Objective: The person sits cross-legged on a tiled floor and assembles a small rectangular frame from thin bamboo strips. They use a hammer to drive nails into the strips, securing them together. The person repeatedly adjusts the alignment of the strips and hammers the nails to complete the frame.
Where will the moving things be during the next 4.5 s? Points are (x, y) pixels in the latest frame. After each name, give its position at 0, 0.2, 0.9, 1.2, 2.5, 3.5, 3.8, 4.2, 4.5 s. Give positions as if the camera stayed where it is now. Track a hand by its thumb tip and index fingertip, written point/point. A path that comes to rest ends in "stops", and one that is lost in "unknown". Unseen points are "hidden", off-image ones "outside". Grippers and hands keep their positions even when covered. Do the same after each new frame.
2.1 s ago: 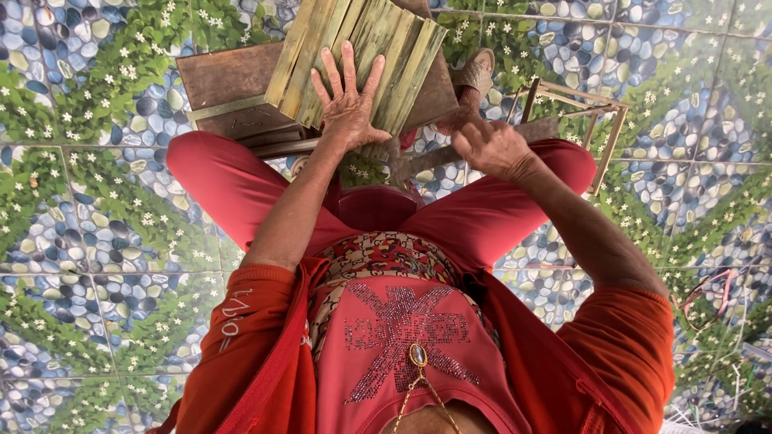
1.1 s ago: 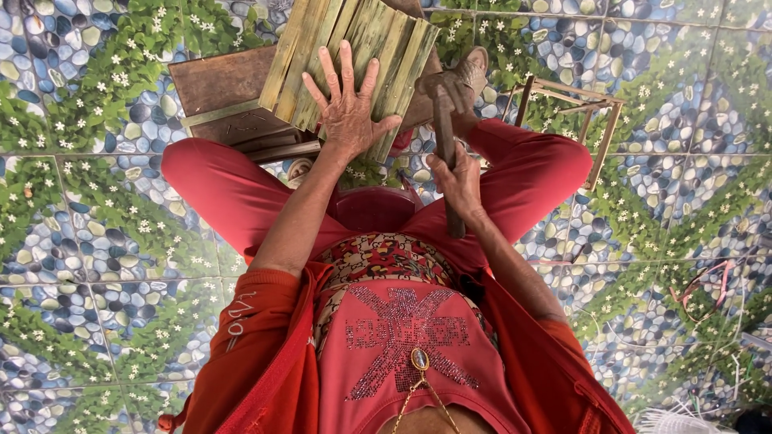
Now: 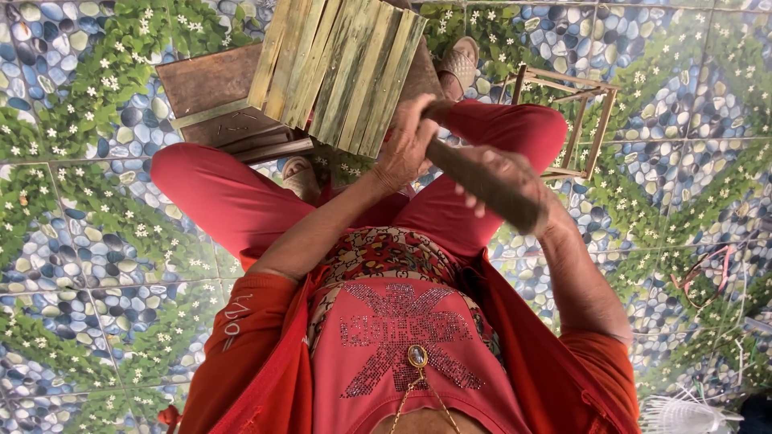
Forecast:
claw hammer with dark wooden handle: (464, 169) (478, 147) (432, 53) (408, 50) (349, 96) (347, 45) (336, 90) (367, 29) (352, 57)
bamboo slat panel frame: (337, 70) (337, 70) (337, 65) (330, 65) (327, 68) (324, 65) (325, 65) (316, 63) (323, 67)
left hand: (438, 142)/(436, 128) (449, 141)/(439, 130) (410, 108)/(362, 55) (403, 112)/(361, 56) (394, 116)/(371, 68) (392, 120)/(362, 70) (391, 121)/(366, 72) (389, 120)/(358, 68) (392, 120)/(358, 72)
right hand: (483, 159)/(463, 169) (461, 145)/(457, 130) (401, 62)/(413, 75) (379, 58)/(396, 78) (340, 107)/(345, 101) (338, 72)/(355, 76) (328, 94)/(345, 95) (333, 34)/(355, 47) (338, 76)/(352, 68)

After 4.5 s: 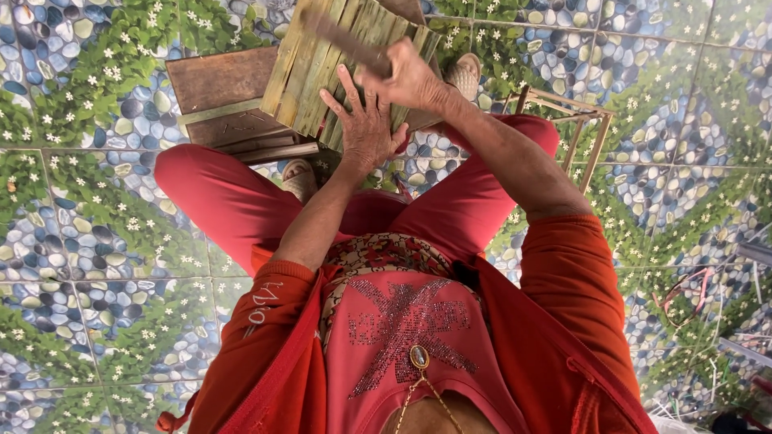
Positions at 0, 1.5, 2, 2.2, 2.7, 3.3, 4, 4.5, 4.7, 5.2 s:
claw hammer with dark wooden handle: (376, 63) (413, 41) (433, 55) (475, 58) (491, 101) (472, 144) (461, 167) (465, 174) (451, 180) (434, 185)
bamboo slat panel frame: (347, 70) (343, 66) (344, 68) (347, 70) (351, 73) (356, 76) (357, 78) (364, 76) (362, 74) (355, 73)
left hand: (410, 126)/(380, 78) (407, 124)/(380, 72) (407, 124)/(379, 71) (407, 123)/(379, 69) (397, 102)/(344, 53) (389, 96)/(338, 44) (406, 97)/(372, 43) (365, 93)/(318, 51) (361, 97)/(321, 58) (388, 124)/(360, 79)
right hand: (361, 79)/(375, 73) (376, 38)/(388, 52) (402, 45)/(409, 62) (450, 42)/(448, 57) (470, 76)/(476, 89) (444, 131)/(452, 127) (434, 151)/(444, 140) (439, 157)/(455, 147) (427, 164)/(449, 153) (436, 165)/(431, 155)

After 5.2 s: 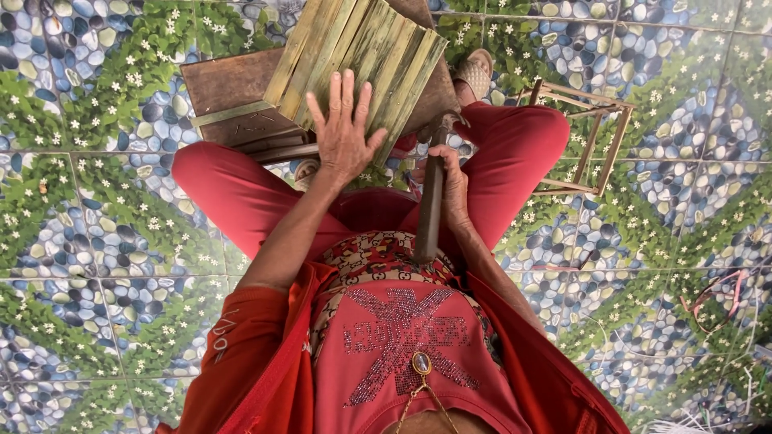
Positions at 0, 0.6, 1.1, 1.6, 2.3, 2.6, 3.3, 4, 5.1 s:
claw hammer with dark wooden handle: (434, 183) (453, 175) (447, 22) outside (423, 19) (424, 28) (431, 37) (442, 39) (439, 169)
bamboo slat panel frame: (356, 72) (361, 74) (353, 70) (349, 67) (354, 69) (358, 64) (358, 52) (359, 56) (357, 72)
left hand: (389, 123)/(361, 78) (410, 93)/(379, 50) (403, 94)/(375, 52) (397, 105)/(373, 58) (402, 109)/(371, 60) (399, 113)/(380, 57) (379, 138)/(387, 68) (395, 119)/(387, 75) (392, 125)/(384, 72)
right hand: (436, 163)/(431, 152) (456, 171)/(471, 146) (439, 39)/(453, 14) (379, 11)/outside (390, 10)/outside (397, 8)/(418, 2) (413, 16)/(422, 11) (424, 22)/(434, 16) (420, 166)/(428, 162)

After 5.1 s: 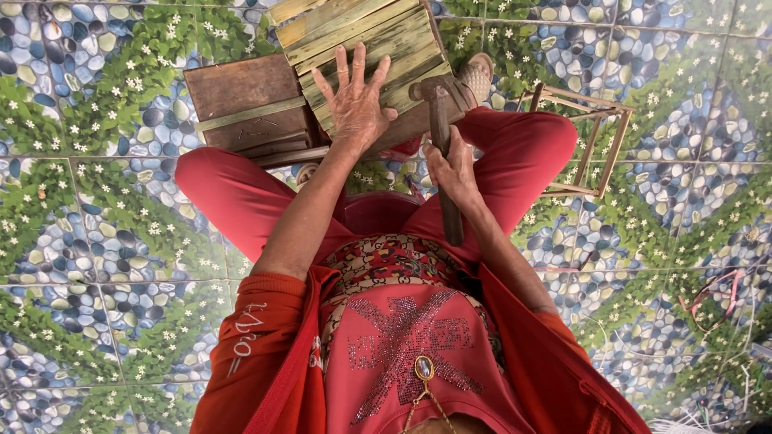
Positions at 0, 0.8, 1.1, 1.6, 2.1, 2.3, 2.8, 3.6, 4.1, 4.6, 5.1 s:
left hand: (394, 110)/(386, 56) (390, 112)/(387, 56) (390, 111)/(387, 56) (391, 112)/(391, 56) (389, 111)/(388, 55) (390, 112)/(387, 55) (392, 114)/(391, 58) (393, 114)/(390, 56) (358, 16)/outside (360, 51)/outside (353, 55)/outside
right hand: (425, 147)/(433, 144) (418, 147)/(423, 141) (422, 144)/(425, 140) (426, 150)/(432, 143) (428, 144)/(431, 136) (427, 146)/(435, 138) (432, 142)/(444, 131) (427, 149)/(434, 149) (433, 147)/(435, 148) (431, 148)/(434, 145) (428, 149)/(441, 144)

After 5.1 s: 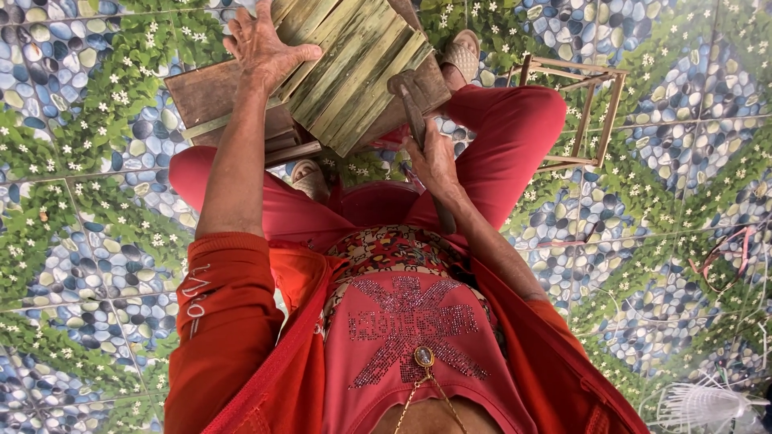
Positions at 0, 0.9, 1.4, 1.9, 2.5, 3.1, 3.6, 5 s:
claw hammer with dark wooden handle: (423, 142) (423, 144) (425, 147) (418, 147) (421, 140) (423, 135) (427, 125) (422, 135)
left hand: (321, 52)/outside (321, 55)/(264, 2) (358, 97)/(344, 67) (381, 104)/(383, 91) stops

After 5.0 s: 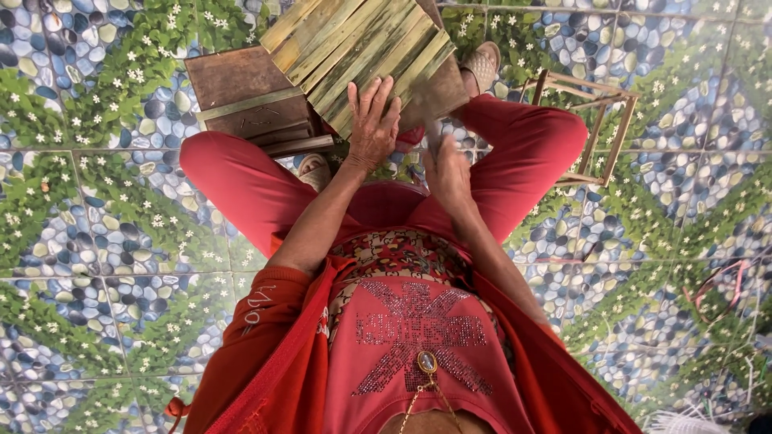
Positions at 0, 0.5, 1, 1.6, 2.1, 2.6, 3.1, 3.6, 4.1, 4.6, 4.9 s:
claw hammer with dark wooden handle: (437, 145) (444, 147) (445, 144) (454, 145) (452, 144) (440, 148) (438, 136) (461, 120) (448, 91) (452, 60) (443, 43)
left hand: (397, 107)/(400, 101) (396, 112)/(400, 99) (397, 110)/(401, 98) (379, 114)/(394, 104) (384, 65)/(341, 23) (397, 113)/(350, 30) (409, 113)/(351, 29) (404, 115)/(348, 29) (354, 45)/outside (314, 42)/(292, 22) (310, 64)/(283, 52)
right hand: (433, 152)/(445, 146) (429, 147)/(439, 143) (429, 144)/(444, 144) (436, 146)/(449, 148) (433, 143)/(447, 145) (421, 150)/(436, 151) (422, 150)/(439, 148) (443, 117)/(464, 97) (427, 78)/(443, 79) (432, 50)/(444, 44) (425, 33)/(437, 25)

